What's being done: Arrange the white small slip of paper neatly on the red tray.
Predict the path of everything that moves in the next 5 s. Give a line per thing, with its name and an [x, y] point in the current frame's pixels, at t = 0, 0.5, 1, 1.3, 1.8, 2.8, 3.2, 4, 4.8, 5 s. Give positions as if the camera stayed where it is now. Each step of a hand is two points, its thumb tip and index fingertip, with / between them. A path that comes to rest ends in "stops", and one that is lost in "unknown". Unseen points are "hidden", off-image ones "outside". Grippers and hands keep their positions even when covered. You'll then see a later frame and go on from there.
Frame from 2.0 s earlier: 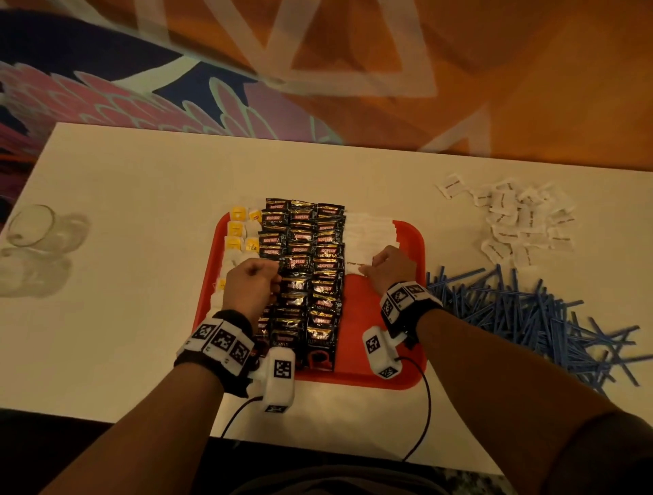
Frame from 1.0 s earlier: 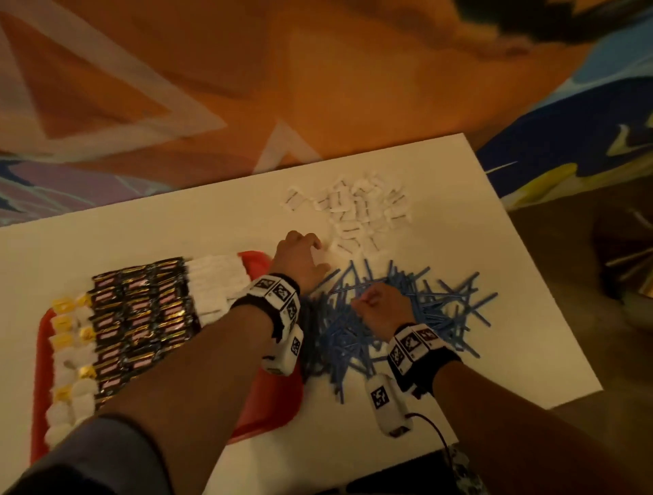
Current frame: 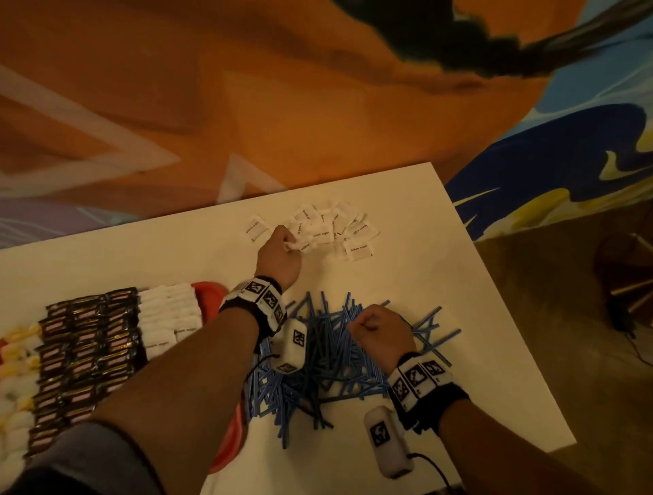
bunch of white paper packets: [297, 246] [220, 310] [92, 399] [103, 381] [88, 375] [73, 389] [86, 379] [67, 405] [82, 407] [94, 400]
white paper packet 2: hidden hidden [90, 379] [56, 385] [56, 375] [79, 348] [80, 339] [187, 340] [177, 344] [164, 351]
left hand: [293, 253]/[294, 247] [218, 309]/[233, 303] [74, 393]/[78, 383] [74, 387]/[96, 358] [46, 370]/[69, 362] [58, 362]/[70, 366] [64, 343]/[71, 340] [61, 364]/[70, 375] [55, 352]/[92, 374] [63, 336]/[111, 369]
right hand: [350, 322]/[357, 328] [225, 302]/[235, 290] [83, 388]/[75, 375] [55, 412]/[39, 391] [36, 413]/[20, 403] [89, 325]/[80, 329] [94, 350]/[88, 349] [183, 343]/[198, 334] [175, 338]/[190, 331] [106, 357]/[112, 352]

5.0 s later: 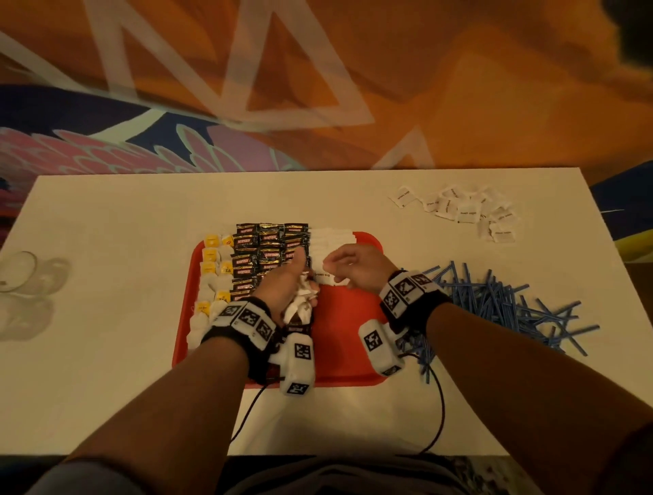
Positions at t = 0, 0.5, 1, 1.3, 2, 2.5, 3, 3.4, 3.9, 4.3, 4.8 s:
bunch of white paper packets: [301, 300] [326, 276] [320, 279] [323, 284] [315, 296] [303, 309] [269, 323] [243, 331] [254, 326] [310, 301] [364, 296]
white paper packet 3: hidden [344, 231] [352, 239] [343, 244] [343, 246] [330, 277] [333, 287] [325, 282] [325, 282] hidden hidden
white paper packet 4: hidden hidden hidden hidden hidden hidden hidden hidden hidden [329, 285] [376, 267]
left hand: [301, 242]/[318, 279] [344, 234]/[348, 247] [339, 239]/[341, 240] [342, 248]/[343, 246] [341, 259]/[335, 260] [325, 277]/[318, 273] [279, 274]/[283, 295] [250, 283]/[255, 305] [262, 284]/[266, 304] [311, 256]/[315, 280] [377, 242]/[380, 263]
right hand: [322, 267]/[325, 265] [350, 239]/[354, 233] [365, 227]/[369, 221] [347, 247]/[351, 241] [343, 248]/[343, 247] [333, 276]/[336, 275] [336, 287]/[344, 286] [330, 280]/[339, 278] [337, 283]/[330, 271] [333, 278]/[333, 275] [376, 254]/[373, 255]

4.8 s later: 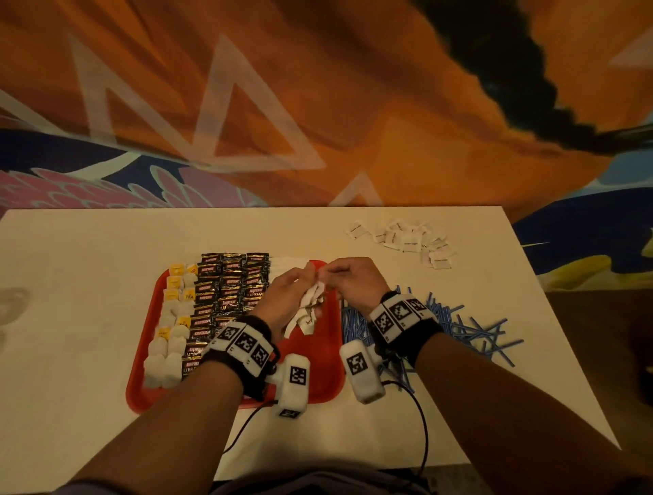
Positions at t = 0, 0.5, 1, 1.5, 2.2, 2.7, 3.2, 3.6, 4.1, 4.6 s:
bunch of white paper packets: [306, 310] [295, 313] [294, 309] [282, 310] [245, 341] [232, 346] [237, 342] [274, 307] [285, 293] [284, 310]
white paper packet 4: [318, 286] [322, 275] [313, 269] [309, 276] [307, 316] [300, 306] [301, 302] hidden hidden hidden
left hand: [316, 263]/[322, 282] [307, 278]/[312, 286] [311, 274]/[308, 271] [294, 269]/[298, 270] [256, 303]/[261, 316] [244, 307]/[248, 320] [245, 301]/[250, 316] [271, 280]/[280, 286] [282, 264]/[296, 272] [308, 272]/[300, 282]
right hand: [319, 275]/[315, 275] [325, 259]/[322, 261] [324, 257]/[325, 260] [306, 275]/[311, 276] [309, 314]/[315, 317] [304, 302]/[315, 298] [295, 307]/[298, 293] [275, 307]/[284, 296] [316, 281]/[312, 279] [309, 265]/[314, 263]

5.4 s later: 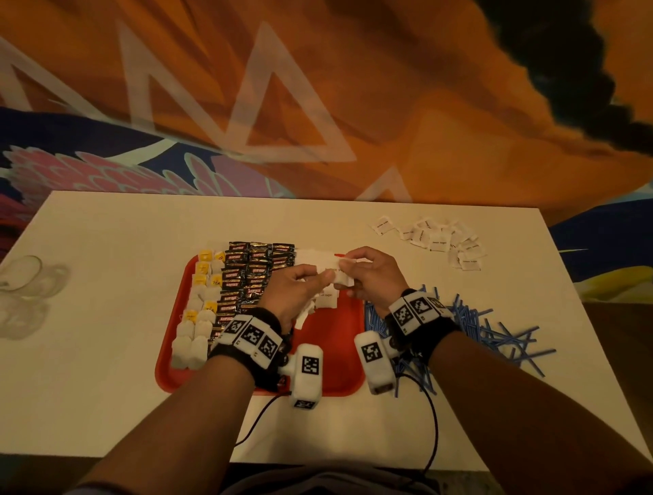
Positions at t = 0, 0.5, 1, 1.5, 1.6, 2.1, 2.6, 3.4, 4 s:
bunch of white paper packets: [305, 309] [291, 305] [258, 322] [233, 333] [235, 331] [235, 332] [293, 299] [318, 300] [313, 303]
white paper packet 5: [340, 275] [323, 280] [316, 305] [307, 305] [308, 306] [307, 305] hidden hidden [325, 303]
white paper packet 6: hidden hidden hidden hidden hidden hidden [305, 282] [344, 254] [342, 267]
left hand: [331, 271]/[328, 274] [304, 267]/[304, 270] [263, 287]/[266, 291] [236, 300]/[239, 303] [237, 300]/[239, 303] [237, 299]/[241, 303] [290, 266]/[296, 273] [341, 257]/[340, 268] [328, 253]/[333, 268]
right hand: [339, 261]/[343, 263] [324, 285]/[326, 280] [319, 304]/[326, 300] [310, 303]/[319, 304] [311, 302]/[322, 303] [307, 305]/[300, 292] [303, 272]/[306, 283] [347, 252]/[351, 250] [338, 260]/[340, 260]

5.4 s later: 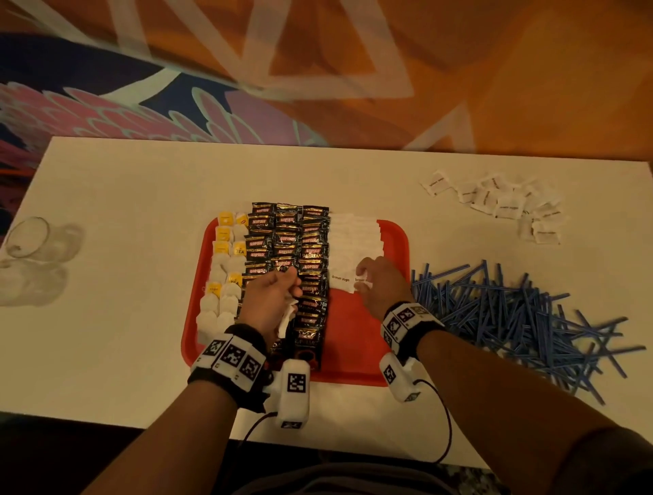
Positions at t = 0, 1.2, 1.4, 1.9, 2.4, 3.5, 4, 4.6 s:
bunch of white paper packets: [287, 317] [371, 300] [382, 303] [381, 310] [378, 304] [265, 345] [249, 354] [266, 333]
white paper packet 7: hidden [404, 258] [417, 262] [419, 263] [414, 263] [346, 283] stops
left hand: [293, 267]/[300, 283] [387, 227]/[408, 266] [415, 245]/[419, 261] [413, 256]/[408, 267] [400, 248]/[406, 254] [270, 290]/[280, 290] [254, 301]/[263, 300] [265, 286]/[281, 290]
right hand: [359, 282]/[358, 274] [417, 248]/[418, 252] [428, 244]/[428, 249] [430, 265]/[432, 262] [415, 264]/[413, 257] [351, 287]/[358, 284] [349, 283]/[362, 284] [348, 284]/[349, 274]

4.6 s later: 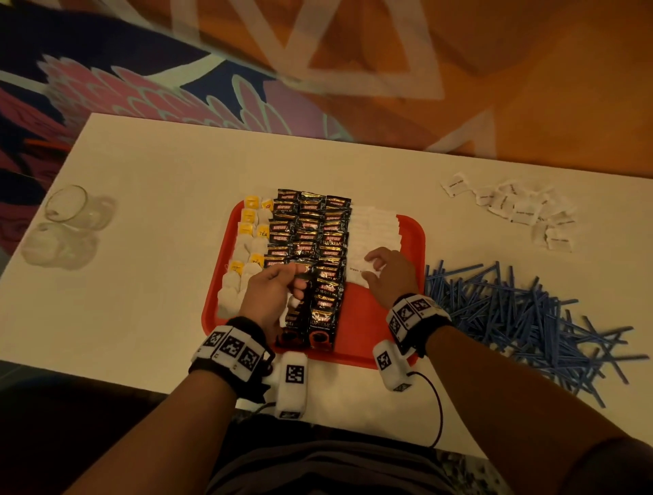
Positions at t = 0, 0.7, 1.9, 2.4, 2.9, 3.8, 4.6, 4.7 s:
bunch of white paper packets: [288, 308] [395, 262] [388, 280] [383, 283] hidden hidden [375, 264] [385, 261]
white paper packet 7: [358, 272] hidden [389, 284] stops
white paper packet 8: hidden [410, 259] [422, 232] [417, 242] [387, 281] [381, 275] hidden hidden
left hand: [290, 264]/[305, 270] [390, 210]/[403, 233] [417, 243]/[415, 236] [407, 230]/[406, 237] [336, 263]/[343, 264] [306, 275]/[314, 276] [373, 259]/[388, 243] [384, 255]/[393, 242]
right hand: [365, 272]/[367, 262] [406, 260]/[407, 260] [432, 229]/[441, 229] [415, 246]/[422, 243] [393, 279]/[397, 278] [379, 282]/[376, 274] [377, 263]/[383, 264] [388, 261]/[394, 260]

